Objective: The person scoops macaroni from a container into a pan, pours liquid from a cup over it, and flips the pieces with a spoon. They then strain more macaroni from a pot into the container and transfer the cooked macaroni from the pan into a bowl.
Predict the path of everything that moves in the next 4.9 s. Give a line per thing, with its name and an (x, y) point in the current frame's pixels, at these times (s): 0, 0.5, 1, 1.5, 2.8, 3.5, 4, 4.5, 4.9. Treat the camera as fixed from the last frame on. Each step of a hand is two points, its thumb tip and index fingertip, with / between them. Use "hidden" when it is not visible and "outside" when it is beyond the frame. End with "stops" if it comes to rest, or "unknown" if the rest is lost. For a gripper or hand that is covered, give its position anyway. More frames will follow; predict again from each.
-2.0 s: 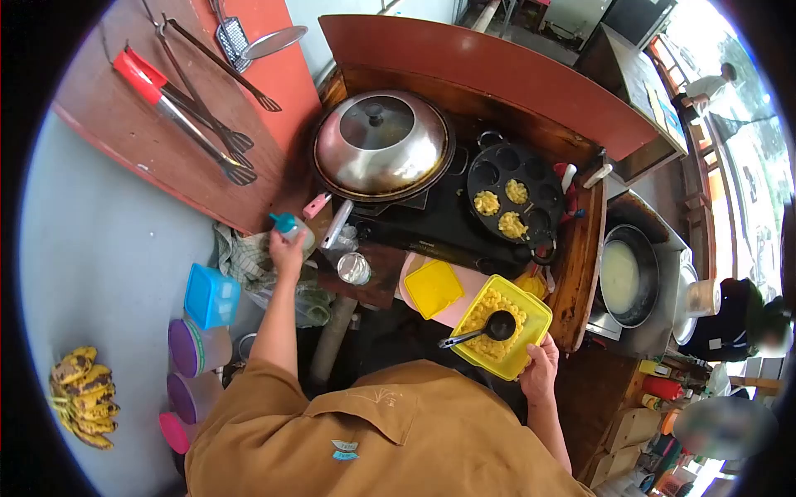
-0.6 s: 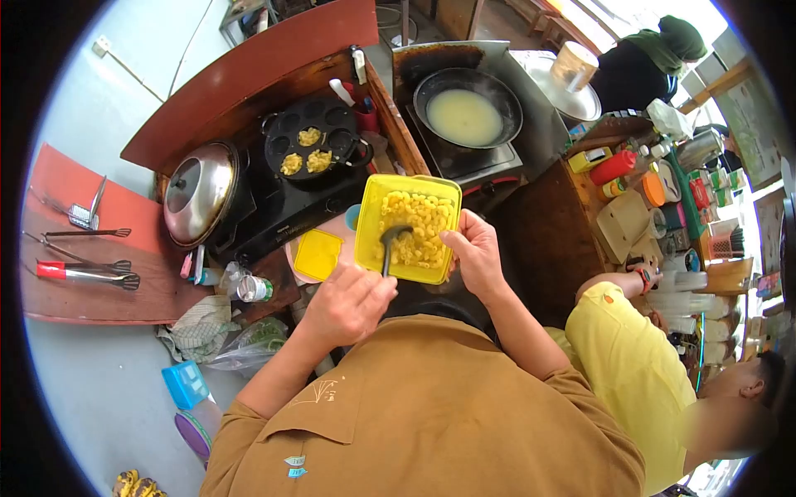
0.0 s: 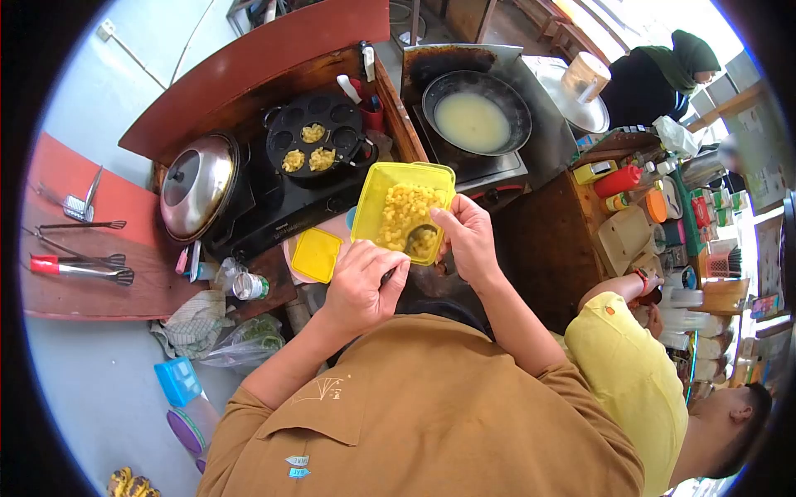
yellow plastic macaroni container: (403, 212) (364, 164) (333, 148) (344, 160) (359, 182) (348, 162) (330, 145) (327, 141) (341, 156)
small black ladle: (414, 239) (339, 174) (293, 125) (288, 115) (343, 186) (329, 183) (308, 163) (264, 131) (281, 140)
left hand: (404, 265)/(402, 259) (304, 159)/(314, 160) (259, 116)/(265, 117) (292, 122)/(293, 116) (337, 227)/(338, 212) (302, 172)/(307, 172) (281, 147)/(286, 147) (244, 119)/(245, 122) (284, 140)/(283, 134)
right hand: (433, 207)/(445, 222) (396, 161)/(405, 174) (355, 143)/(363, 154) (366, 159)/(373, 169) (388, 178)/(398, 185) (375, 159)/(382, 167) (350, 140)/(358, 149) (343, 136)/(349, 143) (361, 153)/(370, 163)

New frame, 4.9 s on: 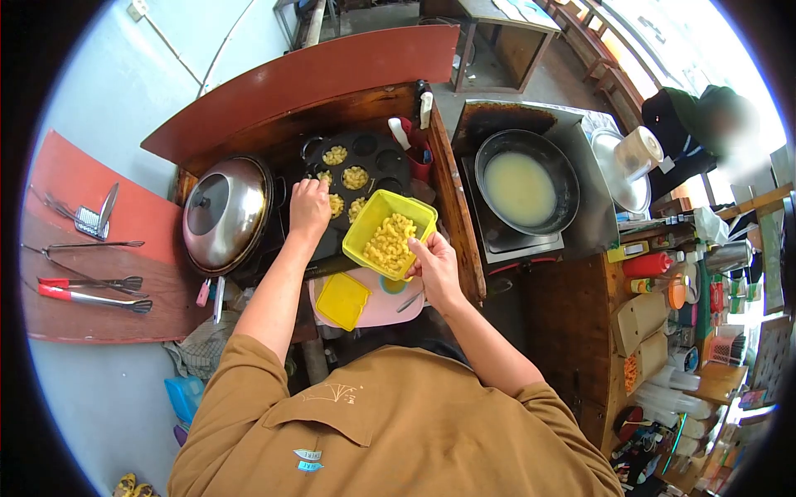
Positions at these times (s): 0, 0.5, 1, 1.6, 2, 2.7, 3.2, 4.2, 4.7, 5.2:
yellow plastic macaroni container: (389, 234) (405, 259) (391, 304) (336, 322) (337, 302) stops
small black ladle: (320, 180) (345, 233) (379, 303) (339, 325) (332, 302) stops
left hand: (325, 190)/(325, 184) (316, 257)/(316, 251) (357, 323)/(354, 320) (305, 346)/(299, 340) (263, 343)/(260, 339) (242, 337)/(238, 331) (365, 333)/(364, 327) (377, 349)/(373, 345) (368, 357)/(367, 350) (447, 385)/(441, 375)
right hand: (412, 238)/(420, 249) (434, 265)/(439, 272) (418, 313)/(426, 316) (355, 333)/(357, 329) (350, 316)/(350, 308) (351, 308)/(357, 312) (414, 306)/(421, 308) (387, 293)/(400, 264) (397, 314)/(415, 292) (538, 431)/(545, 422)

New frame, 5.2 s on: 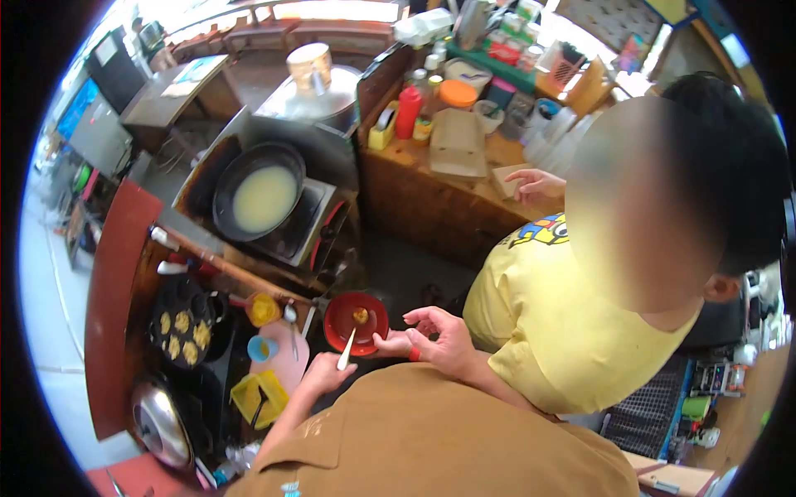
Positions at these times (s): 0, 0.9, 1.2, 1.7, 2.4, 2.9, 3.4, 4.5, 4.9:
left hand: (354, 370)/(345, 368) (338, 342)/(337, 341) (336, 355)/(335, 355) (384, 249)/(383, 249) (514, 88)/(510, 89) (539, 109)/(538, 105) (541, 103)/(539, 101) (536, 108)/(544, 103) (534, 104)/(540, 101)
right hand: (410, 331)/(411, 317) (370, 301)/(374, 284) (379, 301)/(377, 287) (425, 295)/(422, 266) (496, 227)/(497, 218) (517, 212)/(514, 212) (514, 212)/(513, 210) (510, 196)/(507, 197) (518, 210)/(521, 210)

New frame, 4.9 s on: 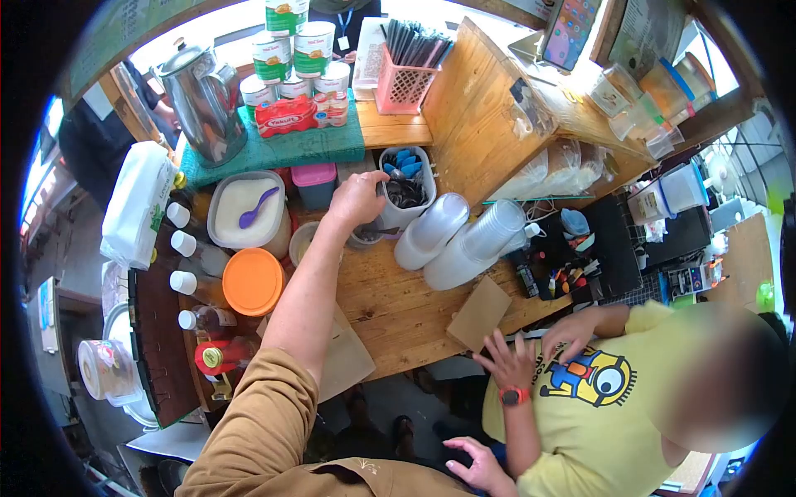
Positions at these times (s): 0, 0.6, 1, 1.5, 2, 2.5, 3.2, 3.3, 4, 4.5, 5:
long gold spoon: hidden hidden hidden (283, 480) hidden hidden hidden hidden hidden (257, 477) hidden
left hand: (379, 199)/(385, 178) (385, 193)/(388, 176) (392, 205)/(395, 193) (436, 367)/(448, 350) outside outside outside outside outside outside outside
right hand: (446, 464)/(448, 445) (456, 473)/(459, 457) (459, 474)/(462, 457) (490, 460)/(493, 444) (419, 468)/(416, 457) outside outside outside (263, 411)/(259, 416) (263, 440)/(263, 439) outside

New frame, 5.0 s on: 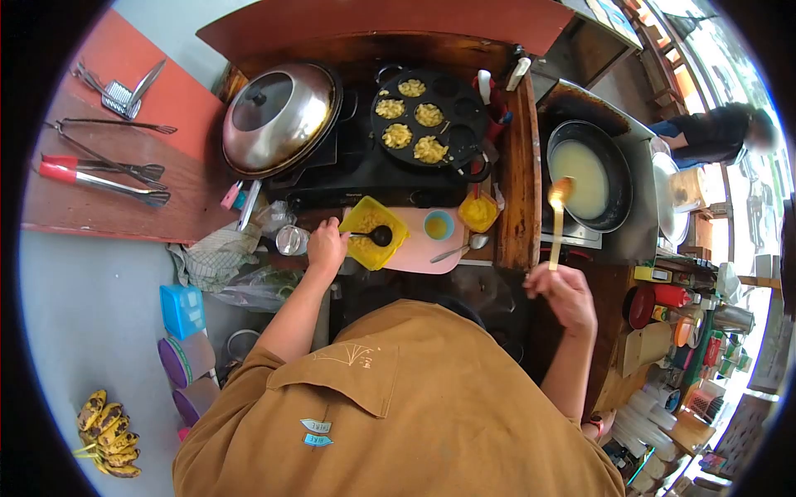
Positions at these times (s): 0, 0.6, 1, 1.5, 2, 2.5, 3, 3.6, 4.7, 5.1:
small black ladle: (371, 235) (364, 218) (373, 237) (366, 190) (417, 80) (399, 78) (367, 240) (372, 222) stops
small blue cup: (438, 225) (438, 225) (438, 225) (438, 225) (438, 225) (438, 225) (438, 225) (438, 225) (462, 198) (467, 141)
long gold spoon: (557, 221) (384, 205) (386, 202) (435, 221) (496, 249) (485, 242) (441, 244) (403, 204) hidden hidden
left hand: (349, 236)/(336, 227) (363, 241)/(363, 231) (359, 242)/(360, 239) (325, 190)/(331, 189) (415, 92)/(415, 84) (386, 99)/(384, 91) (345, 242)/(342, 238) (398, 229)/(401, 238) (439, 189)/(442, 185) (443, 135)/(447, 133)
right hand: (550, 274)/(539, 290) (396, 244)/(391, 255) (403, 239)/(396, 247) (437, 264)/(428, 263) (478, 292)/(471, 305) (472, 283)/(468, 295) (433, 281)/(429, 292) (406, 272)/(407, 272) (449, 210)/(466, 190) (457, 158)/(471, 131)

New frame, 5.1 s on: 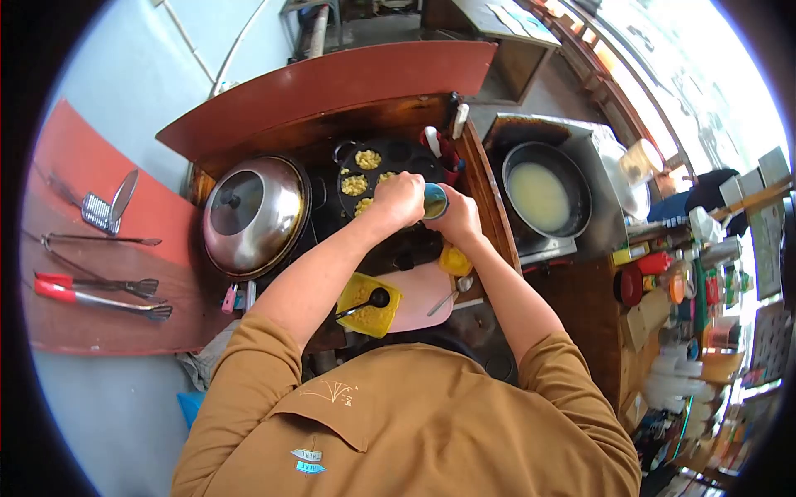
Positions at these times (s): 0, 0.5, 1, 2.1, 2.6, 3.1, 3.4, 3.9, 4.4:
small blue cup: (433, 201) (419, 171) (416, 162) (413, 160) (415, 162) stops
left hand: (411, 203)/(414, 199) (399, 173)/(399, 169) (394, 166)/(397, 163) (391, 166)/(394, 163) (394, 170)/(397, 168) (399, 168)/(399, 162) (400, 173)/(400, 170) (403, 170)/(402, 166) (400, 166)/(397, 165)
right hand: (428, 220)/(434, 192) (419, 189)/(418, 161) (418, 180)/(417, 155) (414, 178)/(414, 153) (416, 179)/(415, 153) (423, 180)/(421, 155) stops

